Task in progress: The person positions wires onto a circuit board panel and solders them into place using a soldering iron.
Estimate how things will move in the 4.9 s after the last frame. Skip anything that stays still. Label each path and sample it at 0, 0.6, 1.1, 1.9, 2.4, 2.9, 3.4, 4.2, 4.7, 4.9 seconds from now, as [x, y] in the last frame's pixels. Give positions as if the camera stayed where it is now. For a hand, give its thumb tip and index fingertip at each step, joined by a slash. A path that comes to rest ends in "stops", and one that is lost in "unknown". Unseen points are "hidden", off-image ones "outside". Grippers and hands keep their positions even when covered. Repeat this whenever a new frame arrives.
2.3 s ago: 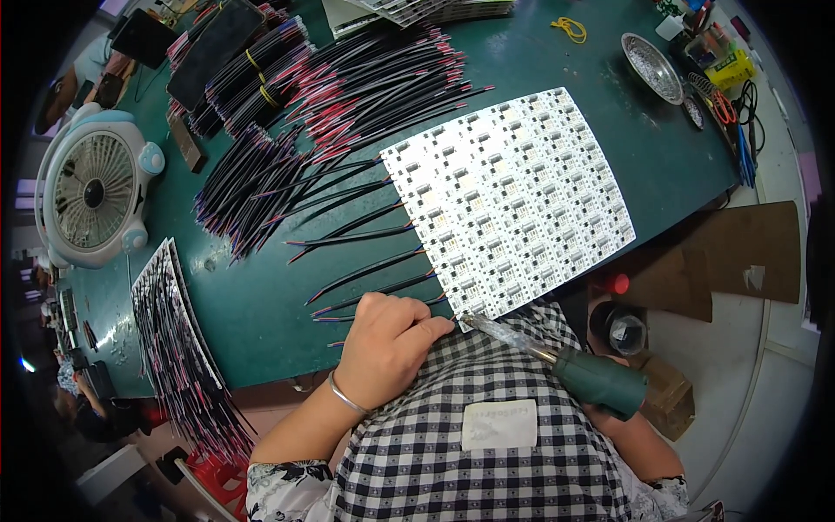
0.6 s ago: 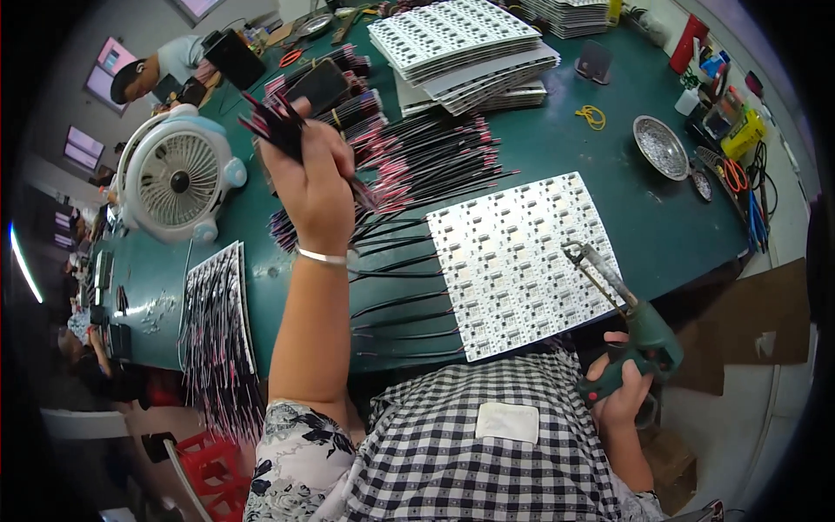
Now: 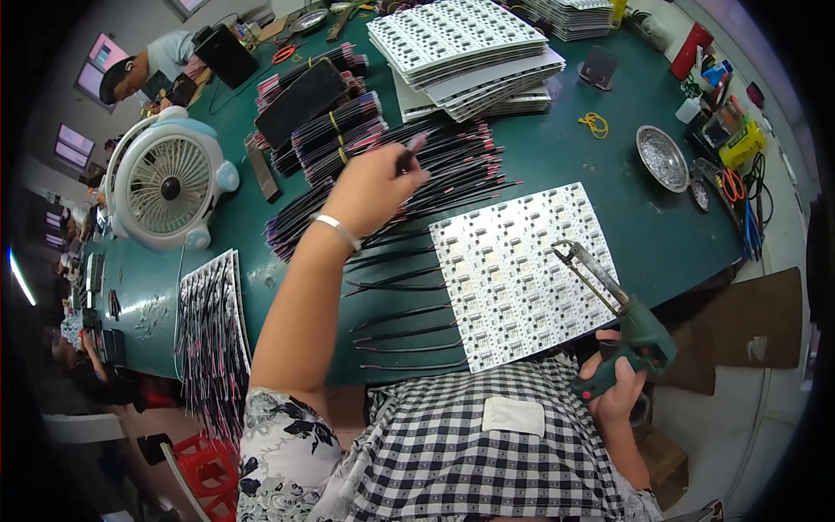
green soldering gun: [639, 328] [637, 308] [612, 281] [577, 306] [571, 310] [574, 306] [573, 313] [569, 320] [594, 297] [591, 305]
bunch of black wires with red and white tips: [402, 161] [401, 229] [388, 257] [399, 254] [399, 252] [398, 250] [398, 250] [400, 250] [395, 250] [398, 269]
left hand: [421, 179]/[406, 176] [421, 232]/[435, 206] [421, 257]/[436, 239] [433, 252]/[449, 236] [431, 250]/[450, 235] [433, 247]/[446, 234] [433, 248]/[446, 235] [431, 250]/[447, 239] [428, 257]/[437, 239] [433, 271]/[439, 255]
right hand: [623, 359]/[622, 324] [624, 341]/[621, 306] [598, 316]/[594, 281] [552, 342]/[549, 323] [545, 345]/[543, 324] [551, 338]/[547, 320] [547, 345]/[542, 322] [546, 350]/[543, 326] [567, 320]/[558, 302] [565, 329]/[556, 308]

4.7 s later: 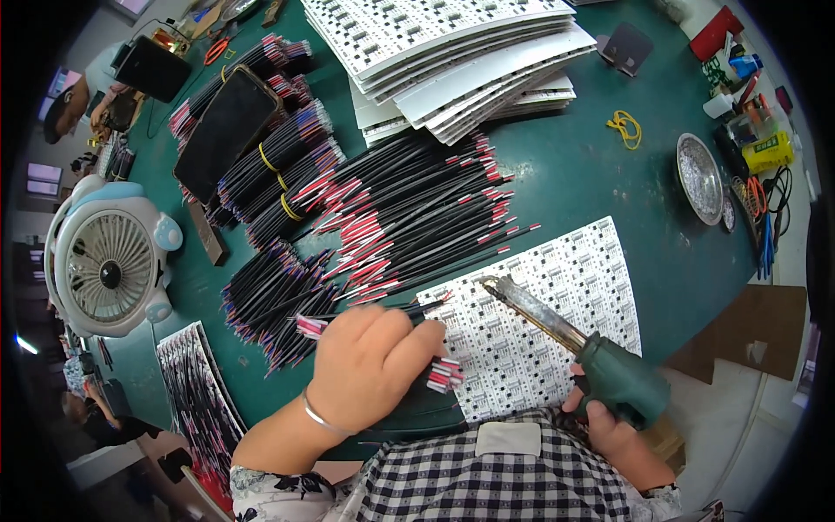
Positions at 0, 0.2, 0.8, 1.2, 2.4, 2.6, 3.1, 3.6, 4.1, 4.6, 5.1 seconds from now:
green soldering gun: [613, 372] [607, 377] [588, 389] [581, 390] [592, 396] [586, 396] [594, 399] [594, 395] [583, 394] [583, 391] [617, 384]
left hand: [420, 351]/[430, 331] [427, 353]/[433, 336] [432, 346]/[449, 326] stops
right hand: [582, 406]/[571, 366] [579, 412]/[568, 372] [560, 423]/[557, 403] [557, 422]/[559, 393] [562, 427]/[557, 405] [560, 429]/[557, 405] [556, 431]/[560, 404] [564, 425]/[567, 398] [556, 426]/[564, 396] [553, 424]/[555, 402] [584, 421]/[584, 377]

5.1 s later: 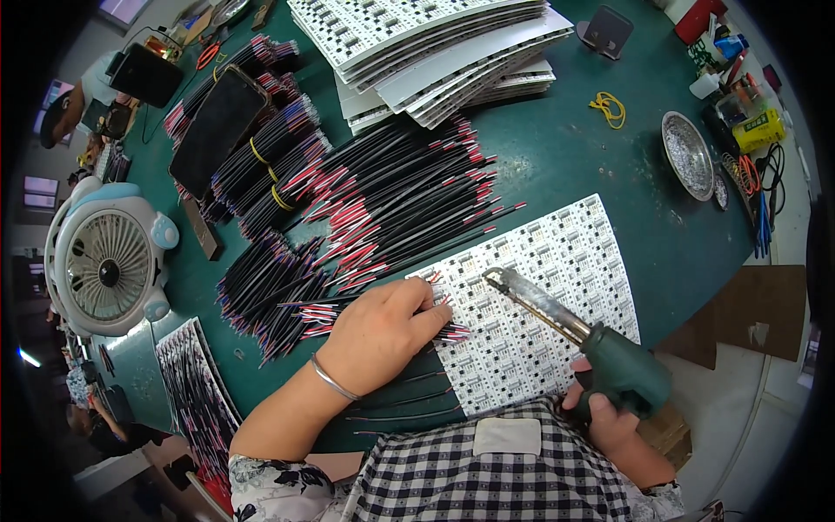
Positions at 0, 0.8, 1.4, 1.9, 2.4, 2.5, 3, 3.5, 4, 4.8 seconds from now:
green soldering gun: [616, 363] [615, 372] [609, 377] [584, 391] [579, 389] [588, 392] [580, 391] [587, 391] [593, 394] [600, 401]
bunch of black wires with red and white tips: [385, 328] [384, 338] [388, 350] [390, 350] [390, 349] [389, 349] [390, 349] [391, 349] [390, 349] [391, 370]
left hand: [426, 327]/[443, 313] [421, 334]/[443, 302] [430, 345]/[442, 326] [431, 347]/[451, 325] [437, 344]/[451, 323] [435, 344]/[450, 324] [430, 345]/[449, 328] [429, 343]/[451, 327] [431, 342]/[451, 329] [442, 363]/[449, 352]
right hand: [584, 401]/[582, 357] [588, 409]/[582, 364] [583, 414]/[576, 374] [562, 416]/[557, 394] [560, 412]/[558, 392] [562, 414]/[556, 395] [558, 418]/[558, 391] [564, 421]/[561, 398] [560, 420]/[563, 393] [572, 429]/[575, 399]

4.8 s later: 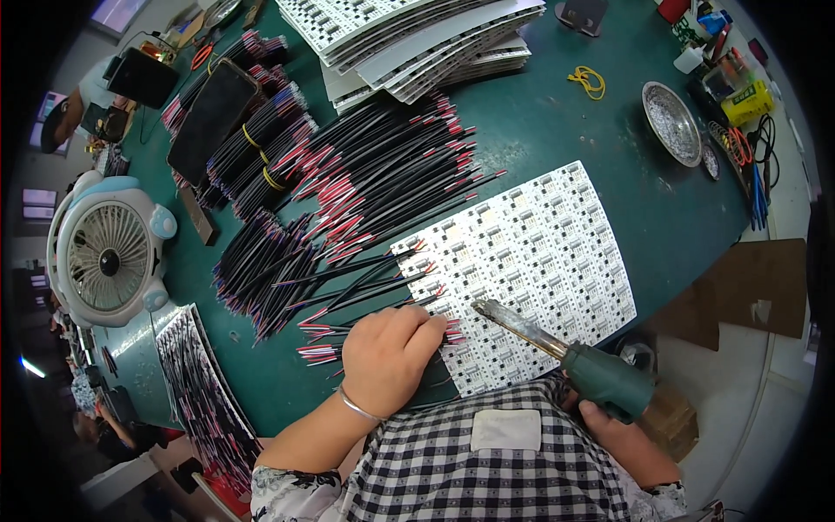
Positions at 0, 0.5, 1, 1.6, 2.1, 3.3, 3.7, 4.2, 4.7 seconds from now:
green soldering gun: [598, 375] [591, 372] [582, 369] [588, 374] [588, 381] [599, 387] [591, 393] [590, 392] [582, 391]
bunch of black wires with red and white tips: [381, 343] [389, 343] [387, 342] [388, 340] [388, 341] [387, 348] [399, 369] stops
left hand: [432, 335]/[438, 323] [425, 343]/[444, 322] [427, 344]/[447, 318] [423, 340]/[446, 315] [424, 336]/[446, 319] [424, 343]/[447, 327] [435, 357]/[455, 338] [434, 361]/[453, 341] [443, 354]/[454, 335]

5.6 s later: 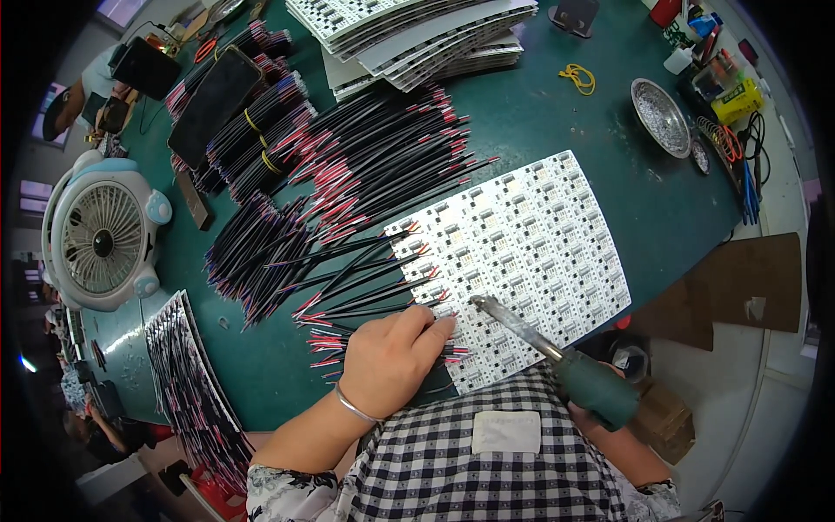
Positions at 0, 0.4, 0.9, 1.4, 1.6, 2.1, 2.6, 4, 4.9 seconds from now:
green soldering gun: [588, 381] [583, 383] [590, 392] [580, 388] [580, 388] [607, 382] [604, 380] [592, 394] [592, 393]
bunch of black wires with red and white tips: [388, 354] [387, 352] [387, 352] [387, 353] [387, 354] [385, 352] [380, 382] [400, 368] [400, 367]
left hand: [432, 341]/[447, 319] [427, 340]/[446, 324] [427, 341]/[447, 324] [428, 340]/[448, 327] [429, 339]/[448, 327] [422, 354]/[444, 331] [416, 378]/[441, 354] [443, 359]/[458, 341] [431, 367]/[456, 341]
right hand: [557, 399]/[555, 375] [556, 406]/[558, 383] [559, 403]/[557, 382] [558, 406]/[556, 384] [558, 404]/[556, 385] [578, 411]/[568, 376] [574, 401]/[571, 378] [567, 411]/[565, 390] [565, 415]/[568, 390]

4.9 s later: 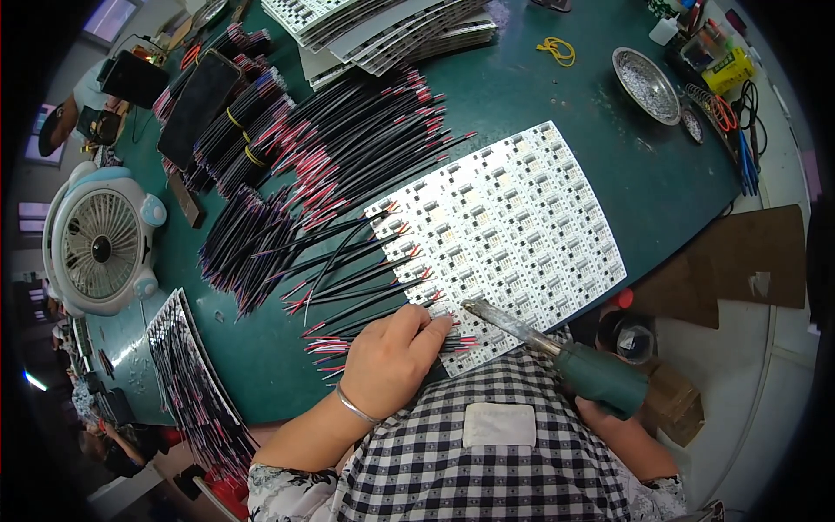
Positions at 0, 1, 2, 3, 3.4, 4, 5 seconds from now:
green soldering gun: [591, 373] [583, 374] [599, 387] hidden hidden [710, 130] [731, 151]
right hand: [564, 396]/[565, 370] [565, 396]/[563, 372] [578, 403]/[574, 383] [799, 286]/[798, 238] unknown

